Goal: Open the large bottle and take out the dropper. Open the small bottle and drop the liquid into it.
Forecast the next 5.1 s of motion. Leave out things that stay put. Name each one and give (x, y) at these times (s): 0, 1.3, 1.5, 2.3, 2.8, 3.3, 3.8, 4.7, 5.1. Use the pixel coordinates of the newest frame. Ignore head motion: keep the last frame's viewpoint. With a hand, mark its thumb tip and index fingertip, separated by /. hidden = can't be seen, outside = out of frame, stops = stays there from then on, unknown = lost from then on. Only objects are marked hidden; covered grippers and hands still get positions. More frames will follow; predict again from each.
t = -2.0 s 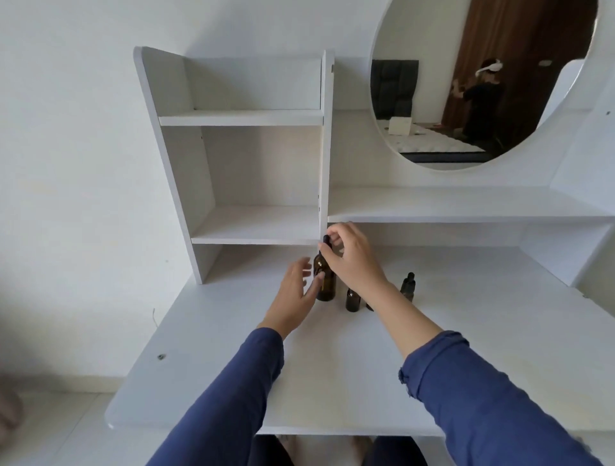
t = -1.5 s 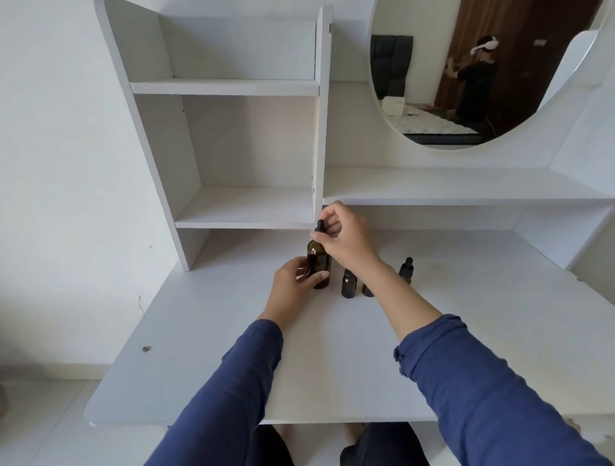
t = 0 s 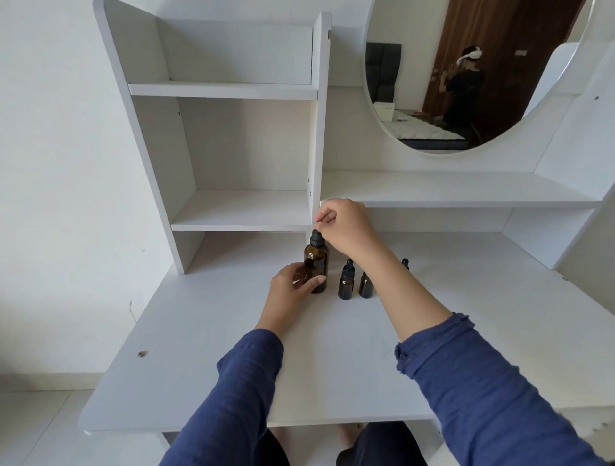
small amber glass bottle: (346, 287) (346, 287) (346, 287) (343, 293) (326, 323) (323, 322) (324, 318) (319, 317) (318, 316)
small black dropper cap: (349, 269) (349, 269) (349, 269) (348, 272) (331, 304) (328, 309) (325, 308) (357, 305) (358, 311)
left hand: (322, 274)/(309, 262) (323, 274)/(310, 263) (323, 274)/(310, 262) (317, 299)/(296, 276) (322, 329)/(310, 306) (330, 338)/(328, 322) (327, 336)/(328, 320) (322, 333)/(320, 314) (321, 330)/(316, 311)
right hand: (322, 222)/(317, 220) (324, 221)/(316, 217) (333, 231)/(327, 219) (349, 272)/(335, 262) (326, 304)/(320, 293) (315, 311)/(317, 298) (316, 302)/(321, 289) (368, 297)/(367, 291) (365, 315)/(366, 308)

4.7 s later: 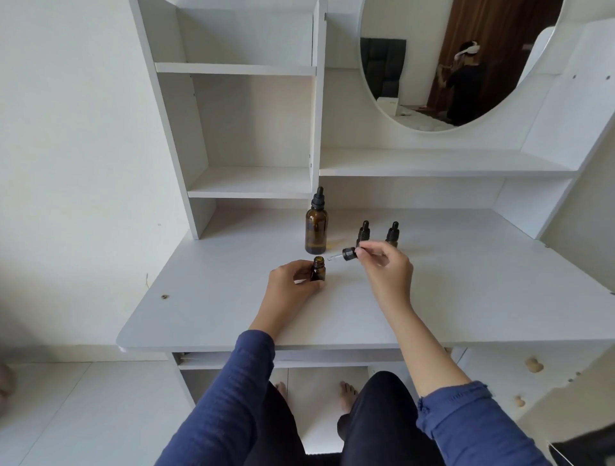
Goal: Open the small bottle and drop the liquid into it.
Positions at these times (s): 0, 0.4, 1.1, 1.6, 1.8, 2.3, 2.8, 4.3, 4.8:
large black-capped glass dropper: (318, 197) (318, 197) (318, 197) (316, 199) (315, 199) (316, 200) (315, 192) (324, 208) (336, 154)
small black dropper cap: (350, 254) (351, 263) (342, 272) stops
right hand: (361, 251)/(360, 245) (359, 269)/(360, 264) (340, 216)/(339, 211) (318, 188)/(316, 191) (320, 190)/(317, 194) (320, 189)/(317, 194) (322, 181)/(317, 182) (331, 195)/(326, 200) (347, 140)/(342, 140)

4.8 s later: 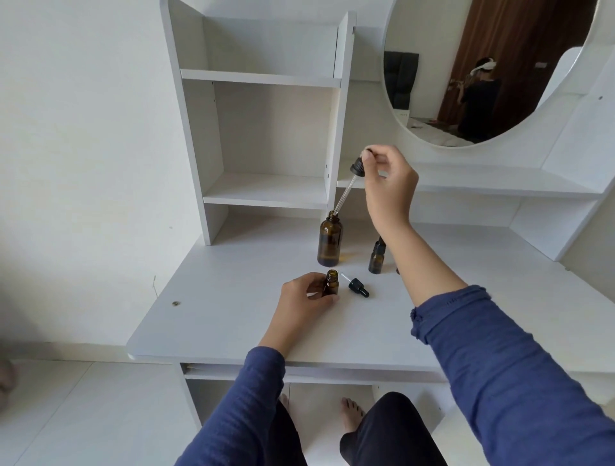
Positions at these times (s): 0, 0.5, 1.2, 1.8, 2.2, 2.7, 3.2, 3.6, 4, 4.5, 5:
large black-capped glass dropper: (358, 167) (342, 176) (333, 212) (333, 212) (344, 177) (358, 192) (352, 219) (346, 223) (354, 177) (351, 172) (332, 207)
right hand: (370, 155)/(365, 154) (350, 165)/(346, 164) (336, 200)/(335, 204) (339, 200)/(335, 201) (352, 166)/(348, 165) (367, 177)/(363, 178) (361, 206)/(357, 208) (354, 210)/(350, 214) (365, 165)/(360, 164) (360, 161)/(356, 160) (338, 196)/(335, 193)

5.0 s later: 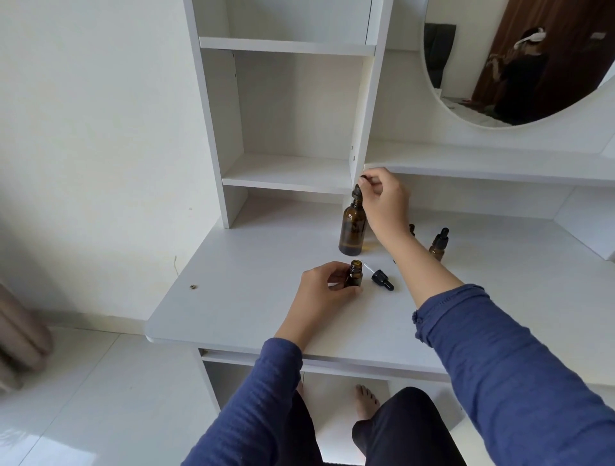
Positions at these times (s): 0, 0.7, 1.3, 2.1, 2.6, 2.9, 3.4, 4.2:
large black-capped glass dropper: (357, 192) (357, 198) (356, 197) (390, 155) (378, 205) (376, 210) (398, 150) (362, 173)
right hand: (364, 180)/(361, 177) (363, 187)/(358, 189) (363, 186)/(359, 183) (402, 137)/(398, 133) (385, 189)/(379, 187) (383, 196)/(377, 198) (411, 137)/(409, 133) (369, 163)/(365, 158)

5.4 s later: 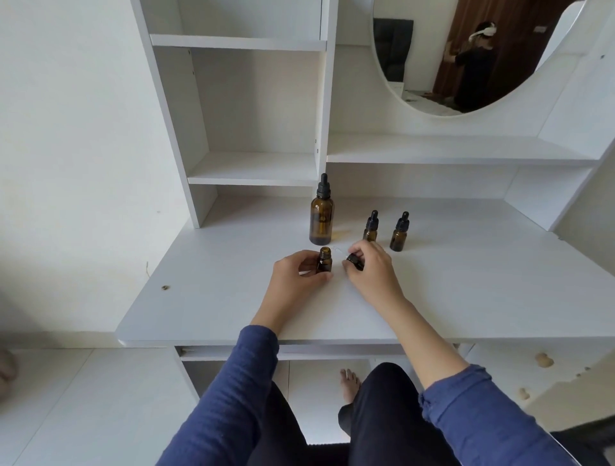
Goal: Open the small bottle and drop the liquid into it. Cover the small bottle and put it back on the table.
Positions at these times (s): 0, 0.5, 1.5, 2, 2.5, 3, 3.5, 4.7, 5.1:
small amber glass bottle: (325, 261) (325, 261) (325, 262) (327, 264) (327, 266) (326, 265) (347, 265) hidden (426, 237)
small black dropper cap: (355, 260) (349, 231) (327, 246) (329, 247) (329, 250) (329, 248) (353, 243) (433, 220) (433, 220)
left hand: (329, 272)/(324, 256) (329, 274)/(329, 259) (330, 271)/(327, 260) (332, 274)/(327, 264) (332, 275)/(328, 265) (328, 271)/(331, 262) (330, 271)/(321, 255) (323, 265)/(308, 242) (324, 266)/(312, 246)
right hand: (347, 261)/(350, 253) (341, 236)/(339, 229) (318, 254)/(322, 235) (323, 252)/(325, 234) (320, 256)/(324, 241) (318, 252)/(326, 239) (345, 245)/(350, 234) (398, 225)/(406, 206) (402, 235)/(407, 221)

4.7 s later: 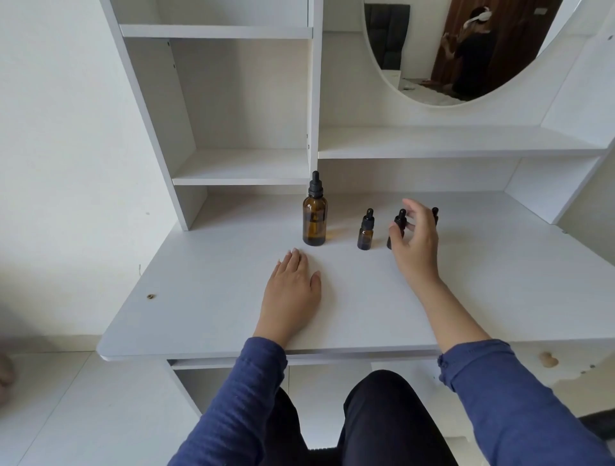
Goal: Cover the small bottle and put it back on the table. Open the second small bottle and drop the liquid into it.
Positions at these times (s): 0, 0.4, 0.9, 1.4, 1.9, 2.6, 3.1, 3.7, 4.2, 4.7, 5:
small amber glass bottle: (393, 239) (395, 247) (341, 269) (318, 271) (319, 271) (321, 273) (320, 271) stops
small black dropper cap: (401, 220) (402, 228) (346, 245) (322, 251) (321, 252) (321, 254) (320, 251) (362, 243) (353, 255) stops
left hand: (317, 268)/(302, 243) (317, 269)/(306, 248) (327, 279)/(321, 253) (325, 275)/(322, 264) stops
right hand: (396, 224)/(404, 203) (399, 234)/(405, 219) (343, 250)/(346, 240) (316, 257)/(326, 253) (316, 257)/(324, 251) (326, 246)/(324, 239) (320, 242)/(320, 235) (371, 246)/(375, 239) (357, 262)/(360, 257) (355, 262)/(360, 258) (359, 229)/(356, 223)

